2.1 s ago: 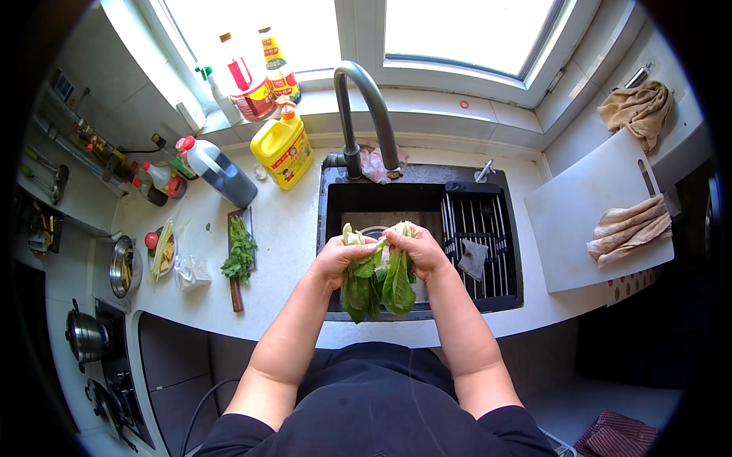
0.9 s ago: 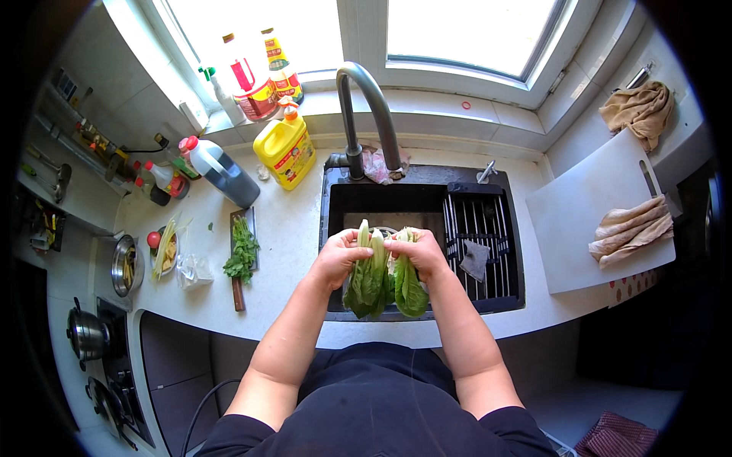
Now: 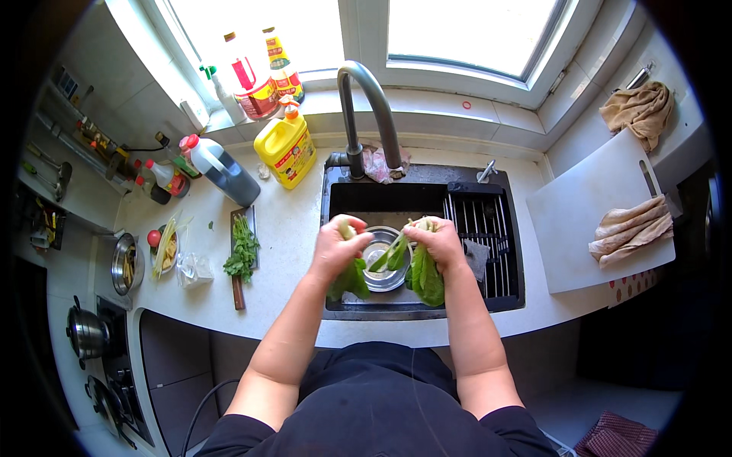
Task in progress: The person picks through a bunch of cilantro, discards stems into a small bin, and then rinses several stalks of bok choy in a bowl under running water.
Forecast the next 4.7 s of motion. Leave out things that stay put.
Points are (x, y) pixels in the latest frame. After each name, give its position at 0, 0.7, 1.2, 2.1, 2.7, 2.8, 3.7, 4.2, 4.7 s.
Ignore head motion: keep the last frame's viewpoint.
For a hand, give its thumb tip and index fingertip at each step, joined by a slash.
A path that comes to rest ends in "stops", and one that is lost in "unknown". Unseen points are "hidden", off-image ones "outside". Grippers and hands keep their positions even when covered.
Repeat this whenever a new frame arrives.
bunch of bok choy: (400, 268) (388, 276) (386, 275) (384, 279) (385, 280) (386, 282) (398, 281) (385, 274) (385, 277)
left hand: (370, 236)/(363, 227) (382, 248)/(378, 243) (373, 240)/(369, 238) (380, 244)/(380, 240) (387, 252)/(383, 247) (385, 251)/(382, 247) (370, 242)/(367, 241) (378, 235)/(376, 229) (388, 243)/(384, 239)
right hand: (407, 230)/(410, 229) (397, 242)/(396, 242) (399, 245)/(396, 243) (390, 245)/(386, 240) (388, 250)/(389, 252) (387, 251)/(388, 253) (385, 256)/(382, 258) (407, 223)/(399, 223) (392, 234)/(388, 236)

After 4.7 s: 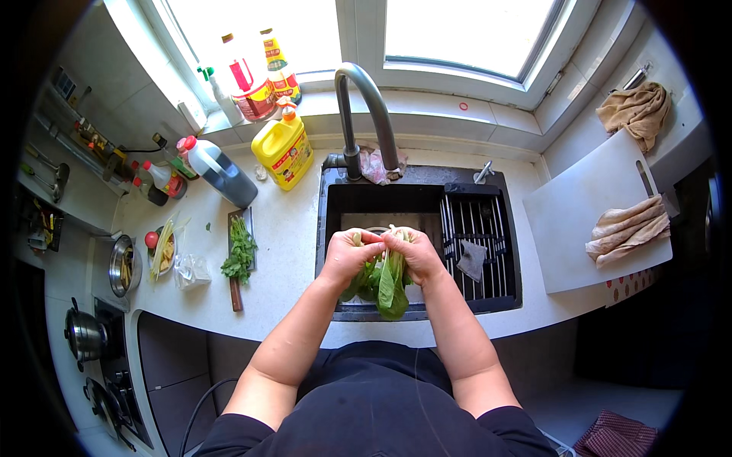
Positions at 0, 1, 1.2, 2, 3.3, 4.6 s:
left hand: (384, 244)/(380, 241) (363, 224)/(367, 223) (375, 236)/(374, 233) (378, 255)/(371, 255) (354, 235)/(364, 230) (370, 246)/(366, 236)
right hand: (389, 235)/(385, 237) (368, 255)/(371, 249) (377, 247)/(378, 244) (378, 265)/(383, 261) (389, 241)/(383, 242) (380, 246)/(380, 239)

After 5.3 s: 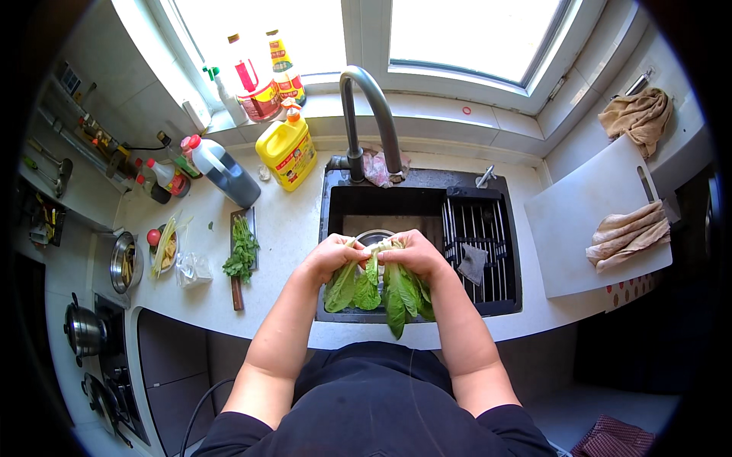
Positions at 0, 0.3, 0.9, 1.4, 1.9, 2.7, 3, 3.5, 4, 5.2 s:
bunch of bok choy: (383, 286) (385, 284) (406, 282) (382, 261) (385, 264) (387, 270) (387, 270) (389, 266) (396, 272) (392, 252)
left hand: (369, 254)/(367, 255) (374, 261)/(367, 256) (363, 244)/(354, 241) (378, 238)/(384, 238) (366, 232)/(368, 220) (371, 234)/(372, 231) (370, 228)/(368, 227) (380, 243)/(374, 236) (375, 245)/(375, 246) (375, 274)/(377, 275)
right hand: (380, 256)/(378, 254) (380, 257)/(380, 257) (387, 264)/(389, 263) (389, 226)/(385, 229) (392, 226)/(395, 224) (382, 238)/(383, 238) (381, 238)/(379, 232) (379, 239)/(379, 235) (384, 247)/(381, 243) (407, 236)/(407, 238)

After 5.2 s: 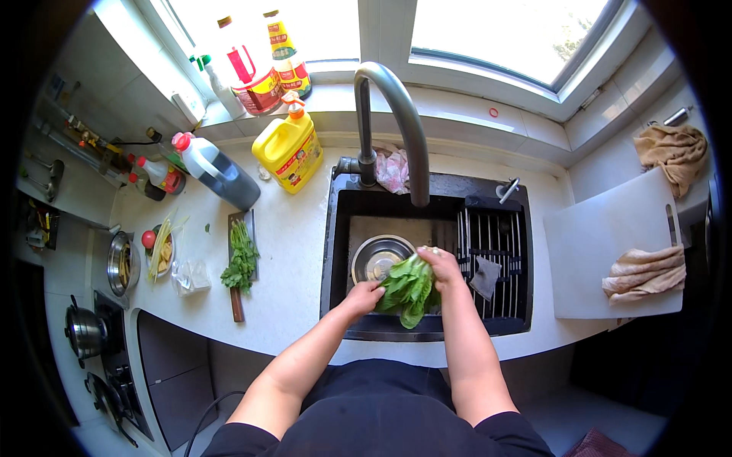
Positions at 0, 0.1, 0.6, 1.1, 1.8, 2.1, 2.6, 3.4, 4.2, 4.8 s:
bunch of bok choy: (408, 287) (414, 278) (383, 274) (397, 273) (397, 273) (397, 273) (396, 271) (394, 279) (397, 288) (393, 286)
left hand: (384, 288)/(385, 287) (377, 288)/(377, 286) (362, 256)/(361, 252) (345, 169)/(349, 170) (392, 239)/(401, 236) (398, 243)/(409, 244) (375, 256)/(369, 254) (382, 264)/(387, 268) (386, 269)/(380, 272) (382, 270)/(379, 272)
right hand: (420, 249)/(420, 251) (428, 248)/(428, 250) (382, 257)/(391, 253) (418, 219)/(405, 221) (418, 227)/(403, 233) (421, 239)/(410, 241) (400, 267)/(408, 261) (397, 275)/(398, 263) (402, 261)/(401, 269) (395, 274)/(398, 265)

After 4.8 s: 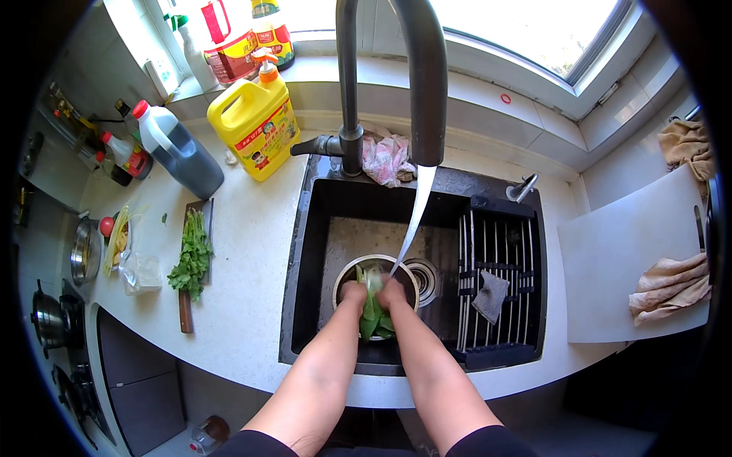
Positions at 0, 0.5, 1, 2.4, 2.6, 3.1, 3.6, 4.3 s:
left hand: (362, 284)/(358, 287) (363, 275)/(357, 280) (356, 276)/(356, 287) (354, 262)/(378, 271) (354, 267)/(383, 275) (354, 279)/(360, 284) (362, 277)/(366, 282) (303, 176)/(277, 155)
right hand: (376, 289)/(381, 279) (365, 278)/(378, 279) (367, 284)/(379, 280) (364, 271)/(370, 272) (371, 273)/(375, 274) (369, 282)/(379, 283) (368, 277)/(377, 279) (380, 269)/(381, 265)

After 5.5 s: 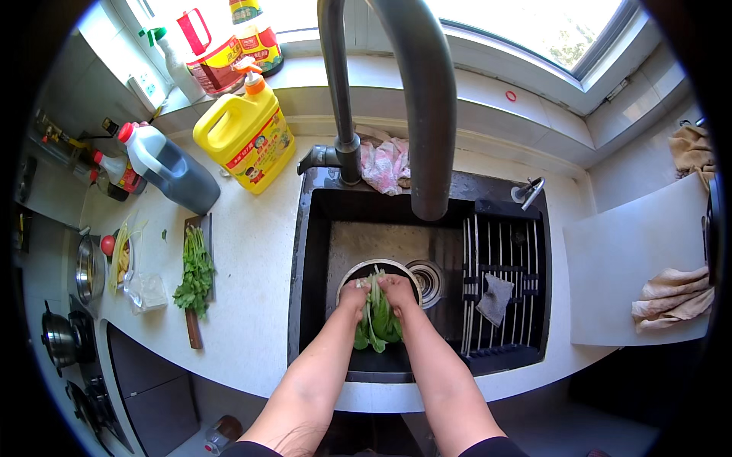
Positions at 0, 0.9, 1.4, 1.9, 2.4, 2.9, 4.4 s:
right hand: (378, 278)/(376, 283) (380, 286)/(385, 282) (372, 278)/(372, 278) (381, 273)/(388, 277) (381, 287)/(391, 284) (370, 301)/(379, 295) (378, 284)/(382, 290)

